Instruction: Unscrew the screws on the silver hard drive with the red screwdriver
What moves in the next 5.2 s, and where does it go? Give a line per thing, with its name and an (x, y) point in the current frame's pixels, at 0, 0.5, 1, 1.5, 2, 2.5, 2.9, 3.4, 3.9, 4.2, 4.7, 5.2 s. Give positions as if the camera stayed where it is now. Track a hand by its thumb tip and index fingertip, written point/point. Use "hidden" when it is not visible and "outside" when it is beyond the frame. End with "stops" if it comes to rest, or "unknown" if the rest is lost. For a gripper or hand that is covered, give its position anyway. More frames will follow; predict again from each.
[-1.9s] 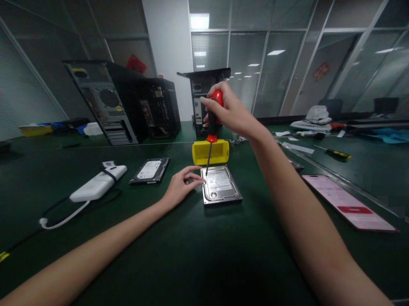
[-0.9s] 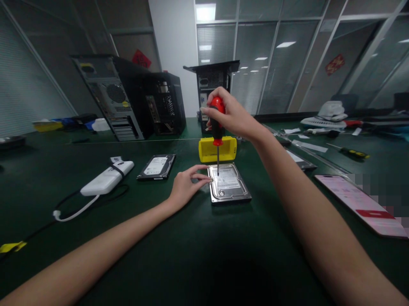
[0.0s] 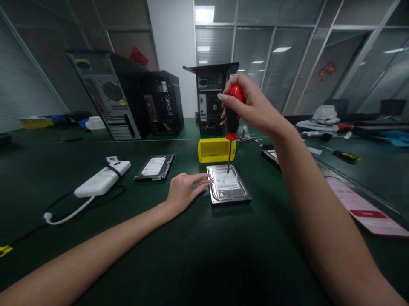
red and black screwdriver: (233, 127) (236, 123) (224, 126) (213, 139) (214, 138) (212, 139) (212, 140) (212, 138) (212, 140) stops
left hand: (208, 185)/(210, 176) (207, 183)/(209, 174) (203, 175)/(206, 169) (208, 180)/(209, 179) stops
right hand: (218, 98)/(225, 95) (221, 95)/(227, 91) (214, 95)/(220, 92) (202, 114)/(209, 110) (202, 113)/(208, 110) (200, 112)/(204, 108) (199, 115)/(202, 110) (201, 113)/(203, 107) (199, 115)/(205, 111) (198, 116)/(203, 111) (198, 117)/(201, 111) (194, 119)/(197, 112)

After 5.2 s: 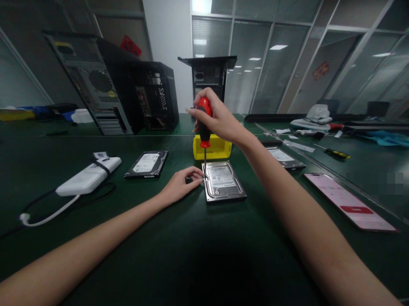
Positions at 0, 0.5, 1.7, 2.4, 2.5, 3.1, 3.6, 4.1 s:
right hand: (189, 112)/(192, 105) (195, 116)/(201, 104) (197, 113)/(195, 108) (192, 112)/(194, 110) (197, 104)/(195, 110) (194, 111)/(195, 108) (203, 98)/(187, 95) (197, 106)/(191, 109)

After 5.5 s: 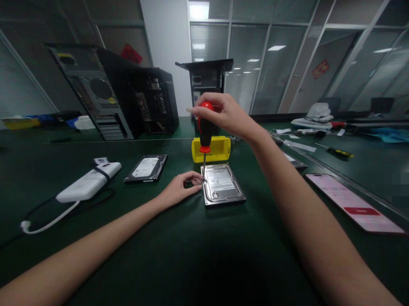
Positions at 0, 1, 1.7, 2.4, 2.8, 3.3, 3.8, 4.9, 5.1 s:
right hand: (190, 111)/(196, 117) (189, 109)/(198, 118) (194, 105)/(198, 106) (195, 105)/(198, 104) (197, 98)/(193, 106) (192, 103)/(201, 109) (200, 97)/(191, 107) (205, 99)/(186, 104) (206, 96)/(190, 100)

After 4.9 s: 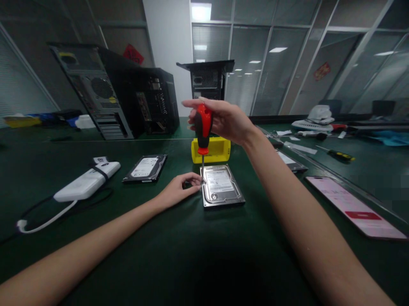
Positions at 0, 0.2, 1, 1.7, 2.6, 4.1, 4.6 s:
right hand: (205, 100)/(185, 104) (206, 96)/(190, 101) (201, 103)/(192, 111) (196, 112)/(203, 110) (200, 106)/(187, 104) (192, 104)/(183, 106) (196, 105)/(192, 111)

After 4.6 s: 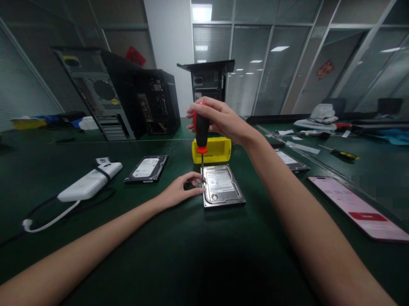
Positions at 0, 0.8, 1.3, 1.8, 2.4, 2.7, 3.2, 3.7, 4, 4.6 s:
right hand: (194, 105)/(191, 111) (198, 106)/(185, 104) (195, 107)/(190, 110) (194, 103)/(193, 111) (191, 105)/(193, 112) (187, 109)/(189, 110) (196, 98)/(190, 116) (189, 105)/(193, 116) (186, 106)/(191, 113) (195, 100)/(187, 113)

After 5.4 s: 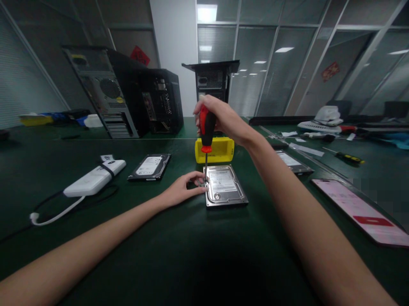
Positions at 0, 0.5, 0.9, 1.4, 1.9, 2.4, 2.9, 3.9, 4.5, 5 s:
right hand: (200, 97)/(196, 114) (198, 101)/(196, 115) (193, 103)/(196, 115) (201, 100)/(193, 115) (196, 103)/(200, 116) (204, 98)/(193, 113) (199, 103)/(195, 114) (199, 104)/(194, 113) (195, 107)/(190, 110) (199, 103)/(192, 112)

